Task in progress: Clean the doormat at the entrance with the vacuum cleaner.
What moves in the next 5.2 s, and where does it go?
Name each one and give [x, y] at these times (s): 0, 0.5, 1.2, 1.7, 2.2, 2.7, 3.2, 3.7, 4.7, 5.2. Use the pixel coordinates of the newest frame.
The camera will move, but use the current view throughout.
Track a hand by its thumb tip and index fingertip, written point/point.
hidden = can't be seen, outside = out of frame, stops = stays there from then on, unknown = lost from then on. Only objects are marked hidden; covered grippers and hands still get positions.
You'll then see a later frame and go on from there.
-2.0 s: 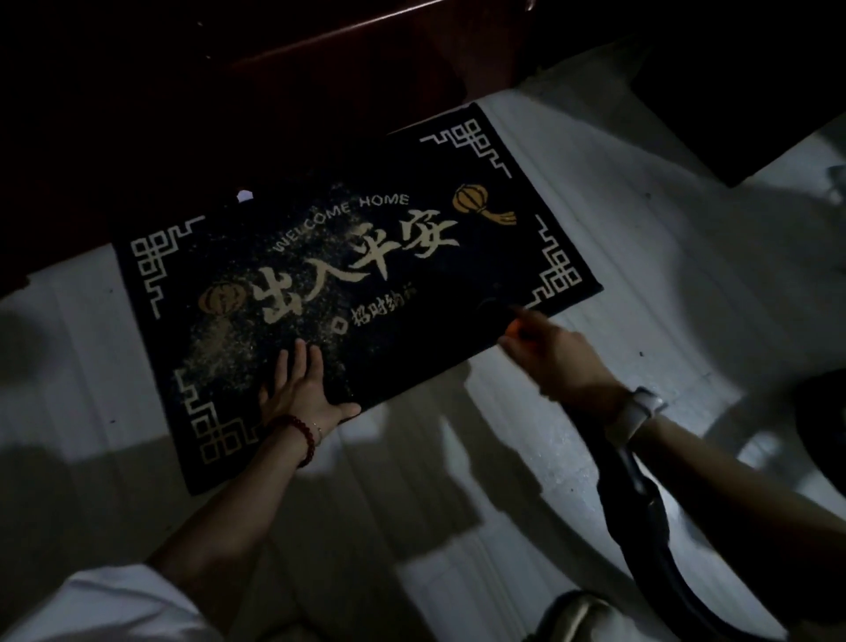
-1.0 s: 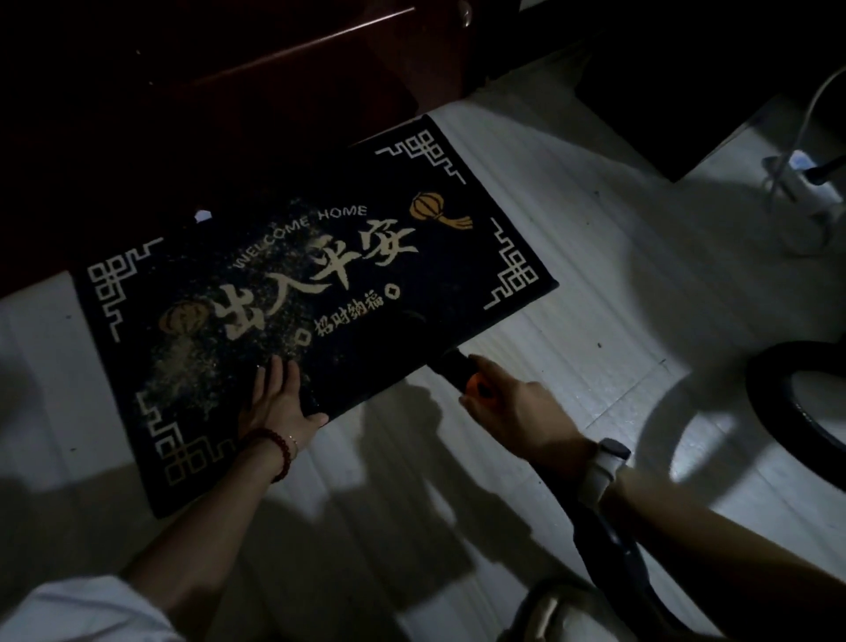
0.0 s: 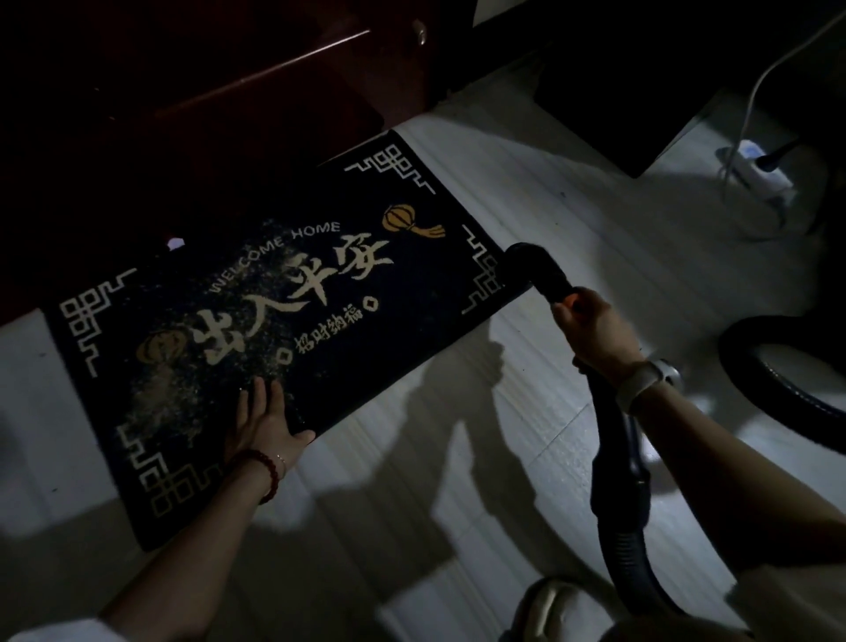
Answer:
left hand: [311, 423]/[268, 375] [301, 438]/[254, 395] [252, 462]/[185, 410] [257, 436]/[186, 400] [272, 431]/[206, 381] stops
right hand: [551, 302]/[562, 290] [408, 387]/[411, 344] [378, 326]/[391, 301] [378, 288]/[394, 255] [364, 284]/[387, 267] [386, 303]/[402, 285] [354, 272]/[374, 257] [355, 257]/[374, 242] [341, 242]/[367, 230] [325, 230]/[347, 221]

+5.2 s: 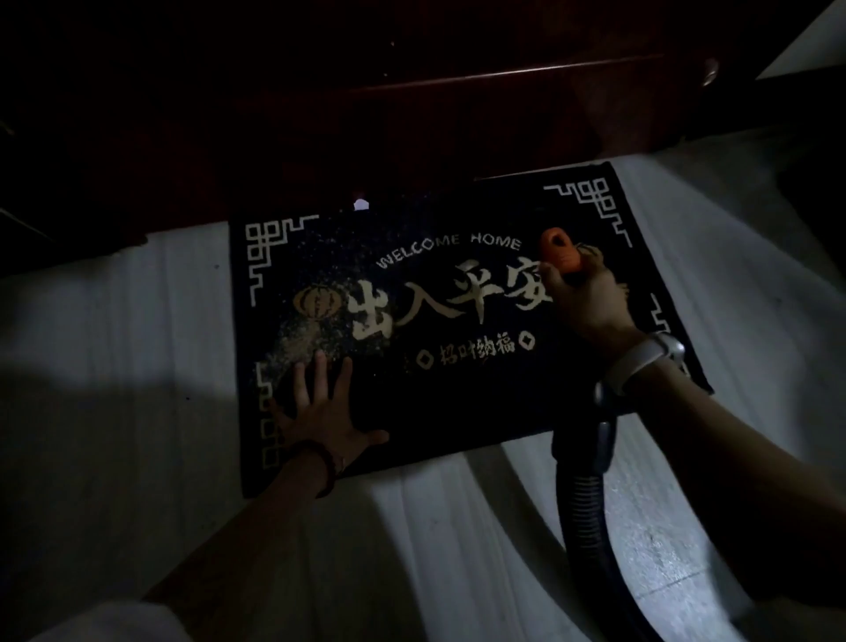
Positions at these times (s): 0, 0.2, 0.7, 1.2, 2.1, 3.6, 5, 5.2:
left hand: [391, 428]/[346, 353] [390, 429]/[345, 353] [389, 430]/[345, 352] [389, 429]/[345, 355] [364, 410]/[342, 352] [330, 420]/[266, 344] stops
right hand: [540, 260]/[557, 255] [466, 290]/[480, 283] [405, 295]/[421, 278] [413, 288]/[433, 270] [448, 295]/[462, 291] [444, 277]/[461, 273] [390, 291]/[412, 271] [443, 268]/[467, 252]

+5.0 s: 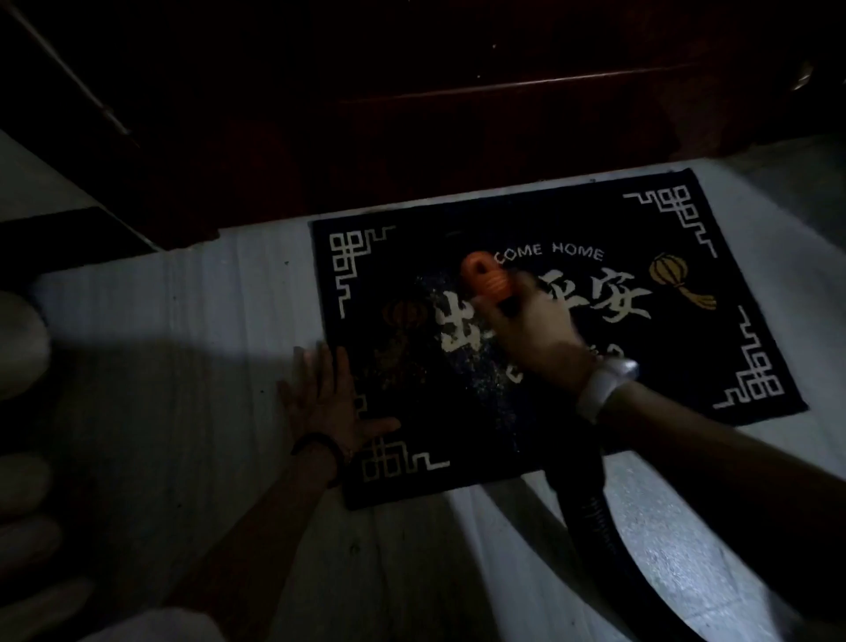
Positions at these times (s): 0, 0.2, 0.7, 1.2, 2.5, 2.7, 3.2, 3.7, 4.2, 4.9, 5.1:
left hand: [400, 419]/[337, 341] [400, 417]/[337, 342] [399, 416]/[336, 341] [414, 500]/[352, 400] [406, 484]/[343, 401] [408, 481]/[347, 398] [404, 484]/[353, 388] [405, 470]/[350, 381] [405, 469]/[369, 369] stops
right hand: [476, 295]/[493, 275] [527, 274]/[548, 258] [417, 349]/[432, 311] [425, 359]/[442, 322] [472, 472]/[476, 408] [443, 438]/[452, 379] [490, 413]/[500, 353] [538, 384]/[552, 340] [507, 383]/[518, 336] [560, 341]/[568, 318] [466, 375]/[478, 342]

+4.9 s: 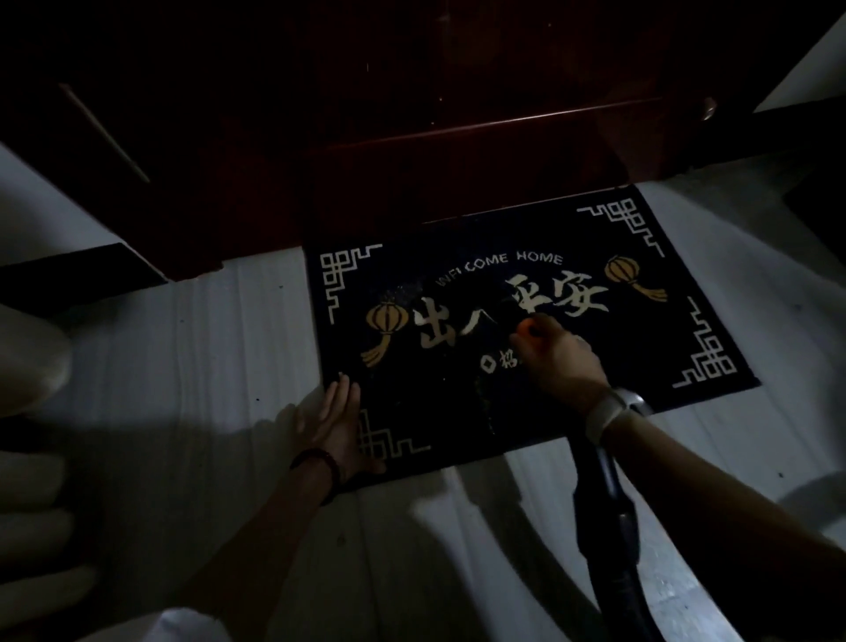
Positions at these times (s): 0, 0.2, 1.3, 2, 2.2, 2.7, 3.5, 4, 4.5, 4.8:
left hand: [388, 464]/[352, 378] [388, 465]/[354, 376] [396, 442]/[355, 372] [392, 438]/[353, 370] [393, 446]/[351, 370] [389, 443]/[353, 370] [394, 442]/[354, 370] [397, 440]/[366, 363] [394, 444]/[368, 363] [390, 406]/[372, 345]
right hand: [511, 332]/[521, 314] [430, 365]/[442, 339] [450, 336]/[472, 331] [417, 405]/[437, 379] [485, 324]/[503, 317] [441, 403]/[463, 372] [425, 377]/[443, 358] [437, 339]/[459, 321] [449, 298]/[473, 296] [510, 429]/[527, 403]

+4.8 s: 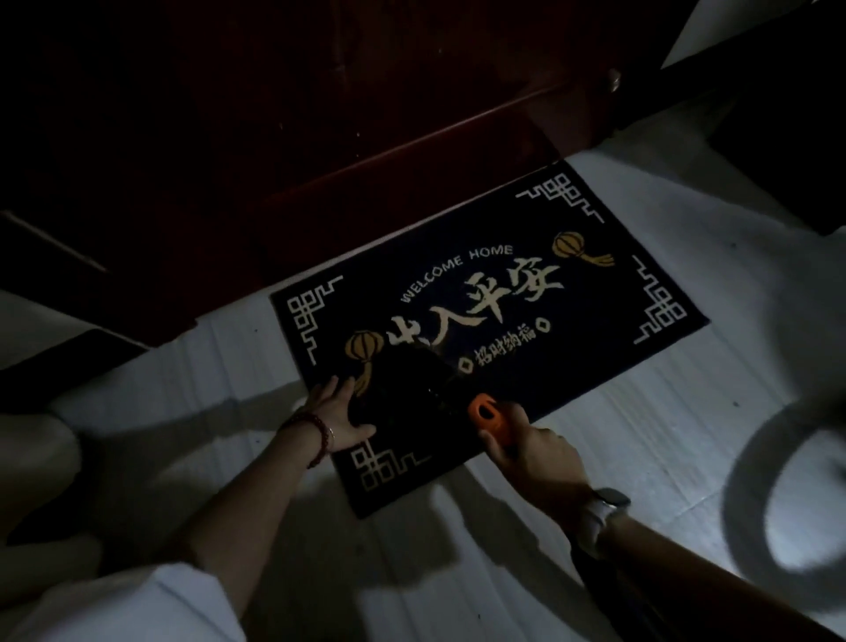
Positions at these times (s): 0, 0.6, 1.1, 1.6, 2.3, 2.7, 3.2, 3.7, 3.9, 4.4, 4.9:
left hand: [377, 423]/[351, 370] [378, 424]/[347, 350] [376, 426]/[350, 355] [376, 430]/[350, 354] [388, 455]/[366, 395] [396, 464]/[375, 403] [395, 464]/[375, 403] [393, 463]/[375, 402] [395, 464]/[373, 401] [396, 462]/[374, 400] [463, 443]/[464, 377]
right hand: [480, 425]/[494, 397] [456, 419]/[478, 388] [461, 257]/[475, 260] [461, 286]/[483, 279] [470, 403]/[489, 368] [493, 480]/[506, 427] [487, 448]/[502, 399] [502, 435]/[516, 392] [472, 369]/[485, 337] [546, 381]/[563, 353] [612, 382]/[633, 355]

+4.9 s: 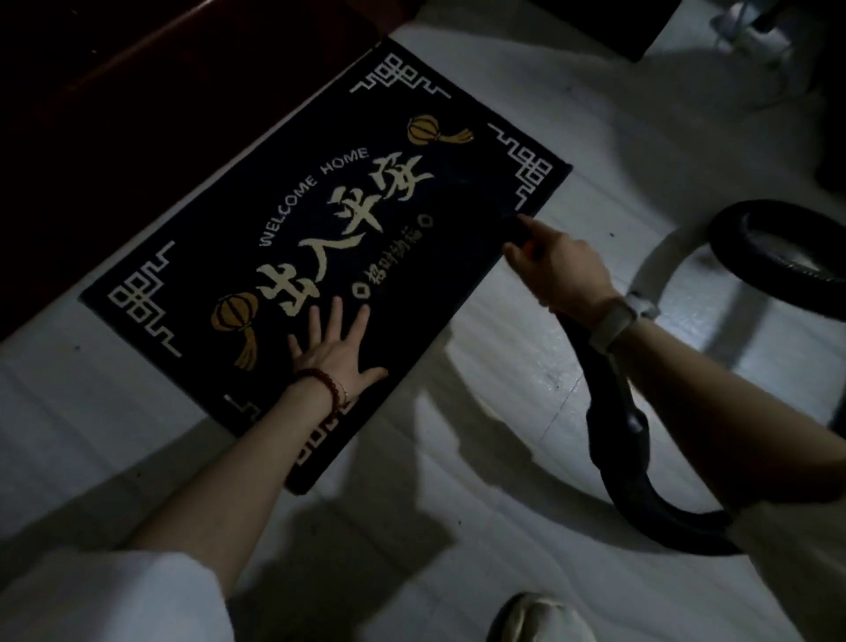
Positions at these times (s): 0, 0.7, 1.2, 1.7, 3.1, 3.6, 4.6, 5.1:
left hand: [387, 369]/[362, 302] [387, 374]/[360, 306] [387, 375]/[360, 306] [388, 374]/[361, 306] [305, 321]/[312, 316] [294, 457]/[244, 378] [277, 466]/[216, 383] [278, 466]/[192, 387]
right hand: [506, 240]/[517, 209] [523, 221]/[524, 210] [501, 306]/[496, 271] [487, 390]/[486, 328] [481, 387]/[474, 323] [393, 405]/[379, 349] [329, 363]/[322, 313] [315, 425]/[298, 375]

